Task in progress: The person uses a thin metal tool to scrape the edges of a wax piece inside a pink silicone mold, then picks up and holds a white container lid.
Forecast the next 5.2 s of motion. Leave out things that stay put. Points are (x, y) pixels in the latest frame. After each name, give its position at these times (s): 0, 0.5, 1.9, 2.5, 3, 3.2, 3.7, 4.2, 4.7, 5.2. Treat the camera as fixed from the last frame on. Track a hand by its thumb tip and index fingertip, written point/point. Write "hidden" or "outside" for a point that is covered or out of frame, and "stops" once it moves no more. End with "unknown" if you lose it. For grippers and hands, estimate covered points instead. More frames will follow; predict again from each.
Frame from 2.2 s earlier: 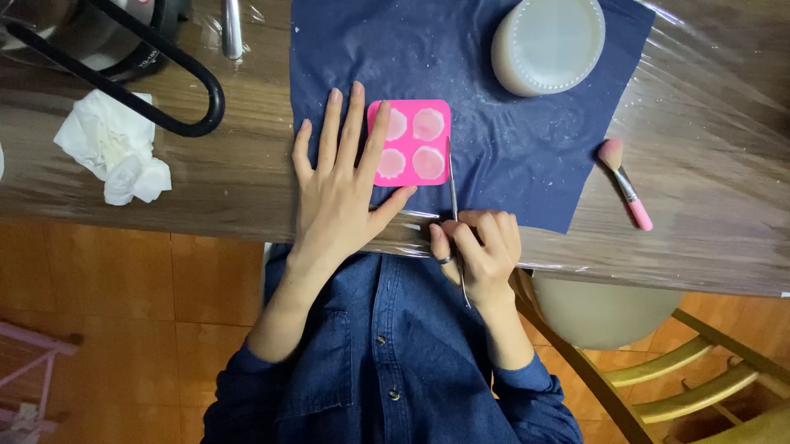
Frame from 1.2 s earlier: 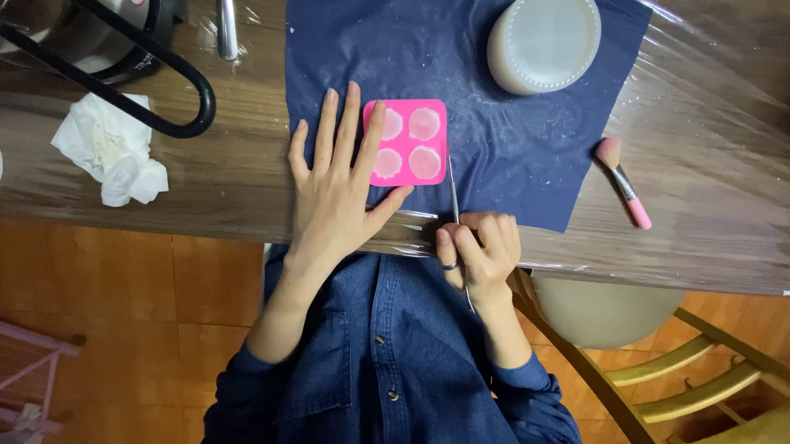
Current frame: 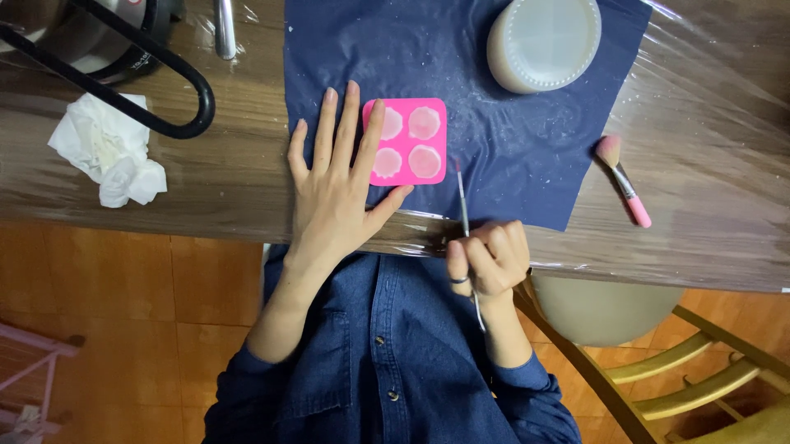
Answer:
thin metal sculpting tool: (468, 244) (467, 235) (445, 245) (445, 247) (441, 248) (437, 251) (435, 253) (436, 254) (440, 259) (442, 259)
left hand: (416, 181)/(381, 104) (415, 180)/(380, 103) (417, 180)/(381, 103) (412, 182)/(379, 103) (410, 184)/(379, 104) (412, 180)/(379, 104) (415, 180)/(364, 99) stops
right hand: (462, 236)/(467, 256) (469, 229)/(455, 204) (442, 254)/(425, 221) (444, 245)/(423, 222) (439, 255)/(421, 227) (433, 260)/(416, 229) (431, 261)/(413, 230) (432, 263)/(413, 230) (442, 258)/(416, 238) (441, 260)/(418, 235)

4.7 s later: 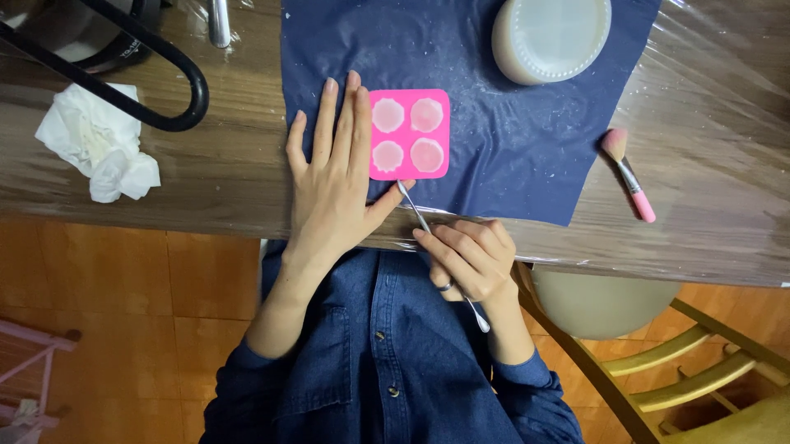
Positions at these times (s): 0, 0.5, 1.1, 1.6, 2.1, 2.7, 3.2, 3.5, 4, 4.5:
thin metal sculpting tool: (442, 255) (445, 255) (444, 250) (447, 254) (444, 242) (450, 253) (448, 244) stops

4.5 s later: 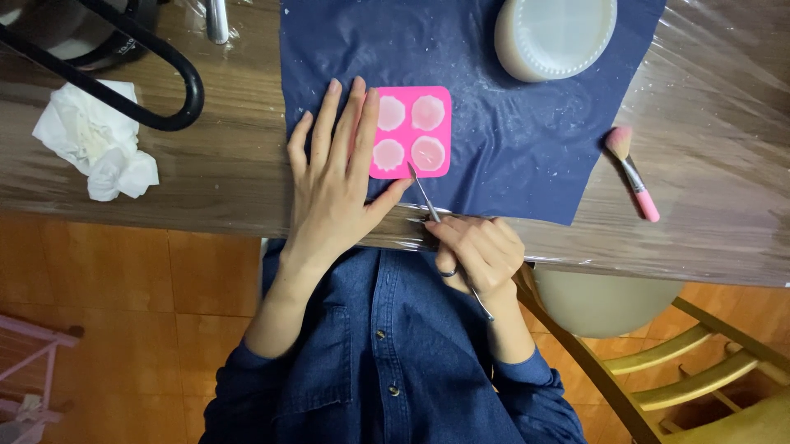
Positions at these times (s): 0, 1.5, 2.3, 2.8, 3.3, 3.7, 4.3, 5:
left hand: (415, 171)/(374, 97) (415, 171)/(374, 97) (413, 171)/(373, 97) (412, 172)/(373, 98) (402, 171)/(393, 178) (400, 169)/(402, 167) (405, 176)/(402, 169) (413, 185)/(406, 161)
right hand: (442, 254)/(429, 225) (432, 244)/(423, 217) (440, 251)/(424, 226) (443, 251)/(426, 225) (456, 260)/(434, 239) (446, 254)/(430, 233) (448, 263)/(428, 241) (444, 264)/(427, 242)

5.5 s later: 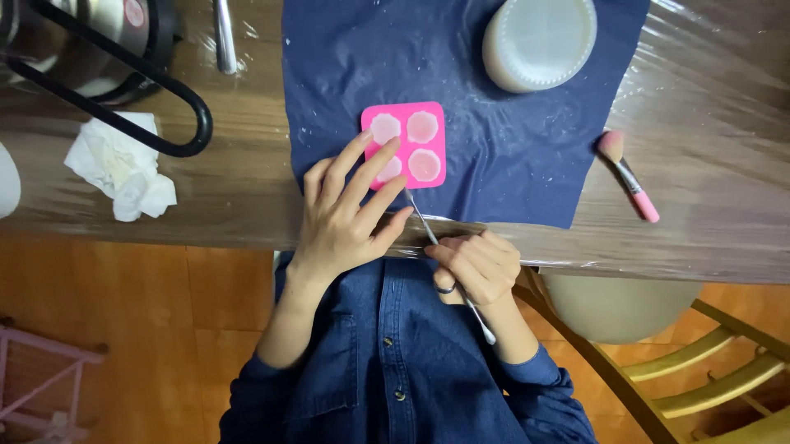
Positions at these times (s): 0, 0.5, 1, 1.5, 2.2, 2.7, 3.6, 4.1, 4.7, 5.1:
left hand: (411, 200)/(402, 182) (414, 206)/(405, 184) (410, 206)/(412, 151) (412, 206)/(414, 147) stops
right hand: (441, 276)/(428, 250) (442, 265)/(432, 259) stops

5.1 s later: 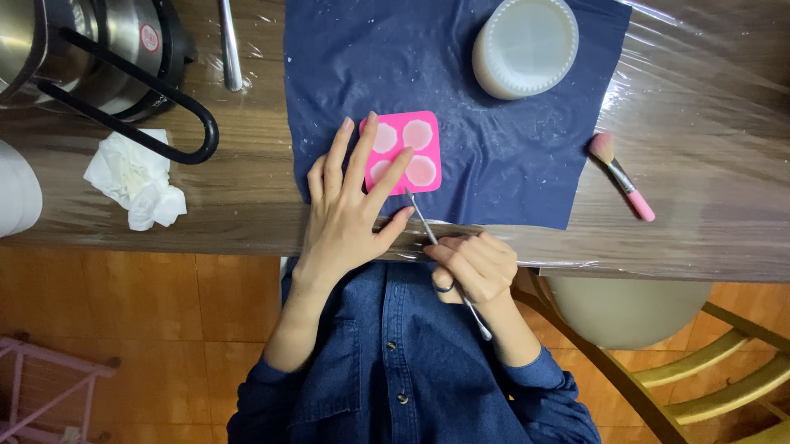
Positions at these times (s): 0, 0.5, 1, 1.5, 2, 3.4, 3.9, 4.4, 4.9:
thin metal sculpting tool: (447, 263) (445, 257) (443, 255) (443, 256) (440, 259) (459, 217) stops
left hand: (411, 206)/(413, 150) (413, 205)/(412, 155) (413, 205)/(412, 155) (413, 205)/(413, 155) (413, 205)/(413, 155) (414, 203)/(383, 127) (415, 199)/(384, 124) (414, 199)/(394, 129) (412, 199)/(404, 135)
right hand: (438, 262)/(429, 255) (435, 252)/(428, 248) (431, 250)/(427, 247) (435, 248)/(429, 248) (430, 252)/(426, 252) (455, 209)/(448, 199) stops

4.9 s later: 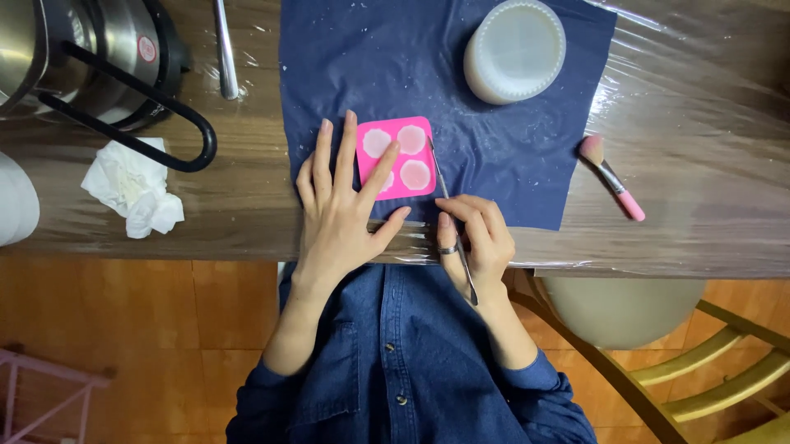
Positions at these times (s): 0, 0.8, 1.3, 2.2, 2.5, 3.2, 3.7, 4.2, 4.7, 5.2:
thin metal sculpting tool: (452, 222) (450, 221) (450, 224) (450, 224) (485, 232) (483, 190) stops
left hand: (407, 204)/(398, 141) (398, 199)/(393, 164) (395, 198)/(385, 171) (391, 195)/(373, 177) (390, 197)/(377, 170) (391, 197)/(379, 162) (389, 195)/(376, 157) (399, 197)/(377, 148) (408, 200)/(369, 135) (409, 200)/(371, 135)
right hand: (448, 213)/(440, 203) (447, 218)/(437, 205) (446, 221)/(437, 209) (445, 220)/(436, 208) (483, 227)/(478, 221) (511, 200)/(493, 187) (498, 126)/outside (497, 113)/outside (492, 108)/outside (492, 109)/outside

